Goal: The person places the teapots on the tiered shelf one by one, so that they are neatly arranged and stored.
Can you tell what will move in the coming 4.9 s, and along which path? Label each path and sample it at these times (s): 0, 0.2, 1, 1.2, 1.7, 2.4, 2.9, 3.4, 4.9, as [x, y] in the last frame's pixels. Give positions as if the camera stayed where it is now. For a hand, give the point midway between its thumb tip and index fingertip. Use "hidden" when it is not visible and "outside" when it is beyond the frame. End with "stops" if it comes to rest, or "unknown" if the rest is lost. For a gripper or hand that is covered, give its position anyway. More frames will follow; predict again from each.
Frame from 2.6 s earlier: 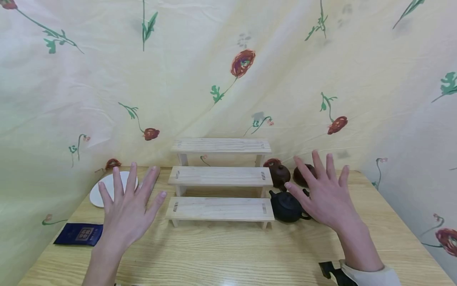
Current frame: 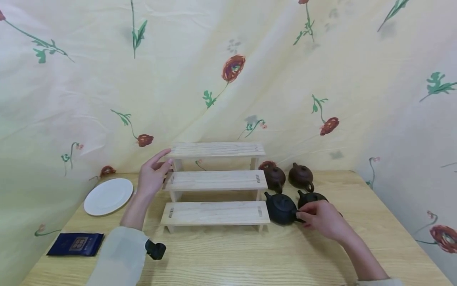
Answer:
black clay teapot: [281, 209] [282, 209] [288, 202] [291, 200] [299, 191] [277, 180] [257, 174] [242, 169] [211, 153]
right hand: [305, 216] [305, 216] [314, 208] [318, 205] [328, 195] [306, 179] [285, 172] [270, 167] [237, 149]

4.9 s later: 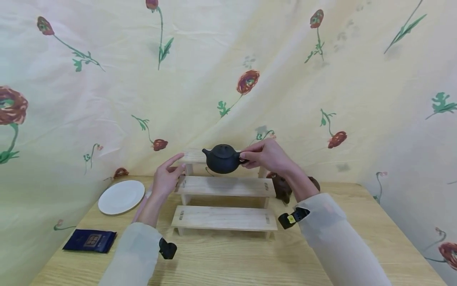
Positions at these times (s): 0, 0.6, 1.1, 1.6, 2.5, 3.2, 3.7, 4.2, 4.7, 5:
black clay teapot: [223, 159] [212, 155] [207, 152] [204, 150] stops
right hand: [248, 156] [235, 151] [230, 149] [226, 146] [225, 145] [232, 140] [254, 142] [278, 153] [313, 171] [330, 184]

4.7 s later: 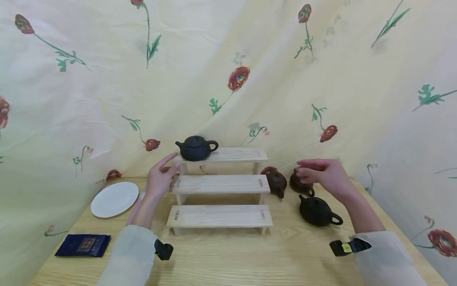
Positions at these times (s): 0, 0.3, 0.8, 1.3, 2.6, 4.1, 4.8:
black clay teapot: [316, 211] [316, 211] [316, 211] [316, 211] [316, 210] [310, 202] [300, 195]
right hand: [305, 166] [322, 178] [338, 198] [344, 211] [344, 220] [340, 208] [333, 196]

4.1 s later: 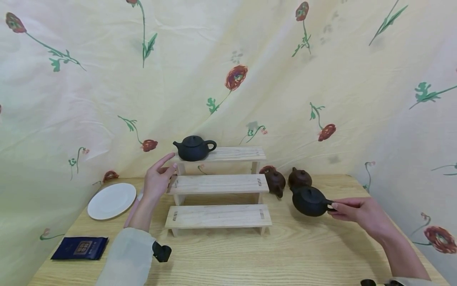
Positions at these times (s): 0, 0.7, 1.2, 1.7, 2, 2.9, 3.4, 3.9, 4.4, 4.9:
black clay teapot: [310, 202] [301, 195] [297, 184] [289, 174] [280, 165] [253, 148] [243, 146] stops
right hand: [339, 206] [331, 194] [328, 183] [320, 171] [311, 162] [281, 144] [269, 142] [267, 143] stops

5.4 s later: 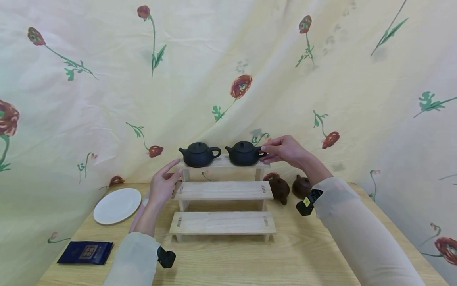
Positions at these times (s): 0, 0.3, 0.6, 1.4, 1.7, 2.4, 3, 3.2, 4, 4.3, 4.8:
left hand: [188, 165] [187, 165] [187, 165] [183, 180] [186, 194] stops
right hand: [269, 149] [269, 149] [270, 149] [301, 165] [300, 182] [294, 199] [292, 200] [295, 200] [298, 197] [300, 196] [305, 190]

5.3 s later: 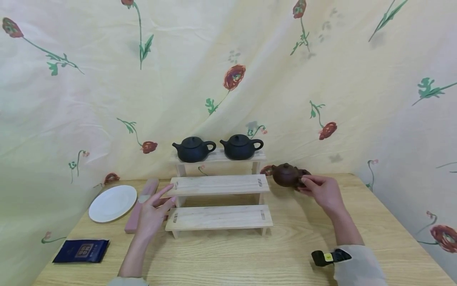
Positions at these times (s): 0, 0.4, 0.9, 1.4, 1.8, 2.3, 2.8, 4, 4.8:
brown clay teapot: [286, 176] [287, 173] [288, 173] [288, 173] [283, 175] [269, 179] [251, 177] [221, 176] [204, 177]
right hand: [310, 178] [312, 175] [315, 174] [316, 174] [312, 175] [298, 177] [280, 174] [249, 173] [229, 175]

